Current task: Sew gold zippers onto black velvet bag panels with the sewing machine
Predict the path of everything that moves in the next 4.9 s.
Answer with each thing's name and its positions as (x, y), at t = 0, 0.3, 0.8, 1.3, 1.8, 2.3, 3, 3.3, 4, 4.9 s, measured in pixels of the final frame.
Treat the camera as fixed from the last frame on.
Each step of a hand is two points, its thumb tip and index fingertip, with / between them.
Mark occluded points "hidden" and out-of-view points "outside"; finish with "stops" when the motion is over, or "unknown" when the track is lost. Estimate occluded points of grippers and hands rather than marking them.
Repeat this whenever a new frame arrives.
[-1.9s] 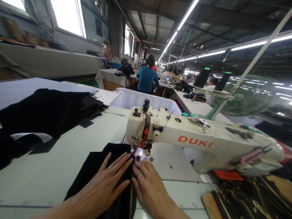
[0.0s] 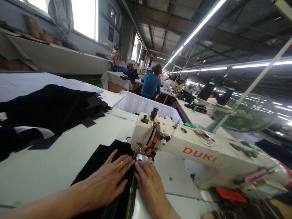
black zipper with gold teeth: (131, 193) (131, 191) (132, 189) outside (147, 201) (129, 212) (130, 209) (128, 208) (131, 187) (131, 189)
black velvet panel with leather trim and ring: (105, 179) (105, 178) (103, 179) (83, 218) outside outside (85, 208) (87, 200) (101, 171) (98, 178)
left hand: (126, 178)/(137, 162) (126, 178)/(138, 163) (125, 178)/(138, 162) outside (103, 213)/(110, 203) outside outside outside outside/(139, 208) outside/(139, 201)
right hand: (138, 173)/(135, 162) (140, 174)/(135, 163) (141, 174)/(134, 162) outside/(128, 215) (157, 218)/(148, 210) outside outside (147, 208)/(132, 197) (144, 176)/(133, 163) (144, 166)/(143, 170)

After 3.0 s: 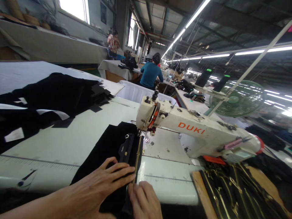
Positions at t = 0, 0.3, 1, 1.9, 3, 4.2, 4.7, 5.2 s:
black zipper with gold teeth: (138, 165) (136, 165) (137, 154) (137, 156) (137, 153) (139, 141) stops
black velvet panel with leather trim and ring: (109, 158) (108, 156) (113, 143) (113, 142) (114, 139) (120, 128) (121, 123) (122, 122)
left hand: (108, 218)/(136, 177) (111, 208)/(137, 176) (130, 172)/(144, 164) (127, 176)/(144, 160) (128, 176)/(141, 165) (129, 159)/(142, 143) (131, 157)/(142, 141) (132, 155)/(142, 140)
right hand: (134, 196)/(127, 188) (150, 166)/(138, 159) (147, 149)/(138, 139) (146, 142)/(146, 144) (147, 133)/(148, 130) (147, 150)/(138, 143) (146, 149)/(139, 140) (147, 149)/(139, 139)

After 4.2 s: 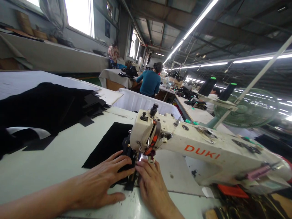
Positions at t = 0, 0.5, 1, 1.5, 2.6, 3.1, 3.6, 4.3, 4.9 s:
black zipper with gold teeth: (134, 165) (136, 161) (134, 163) (135, 163) (149, 171) (144, 202) (133, 194) (131, 196) (130, 195)
black velvet panel with leather trim and ring: (111, 148) (113, 141) (114, 140) (115, 138) (174, 181) (172, 202) (162, 202) (160, 192) (159, 193)
plain black velvet panel: hidden hidden hidden hidden (50, 104) (98, 190) (97, 196) (98, 186) (99, 180)
left hand: (120, 194)/(138, 169) (123, 190)/(138, 165) (124, 188)/(138, 163) (125, 178)/(134, 163) (66, 108)/(60, 110) outside (122, 204)/(134, 177) (120, 192)/(134, 172) (120, 193)/(133, 171)
right hand: (145, 177)/(133, 167) (143, 175)/(135, 162) (145, 175)/(135, 161) (146, 175)/(134, 164) (149, 190)/(142, 180) (150, 185)/(140, 176) (142, 188)/(137, 170) (136, 182)/(134, 170) (134, 181)/(132, 171)

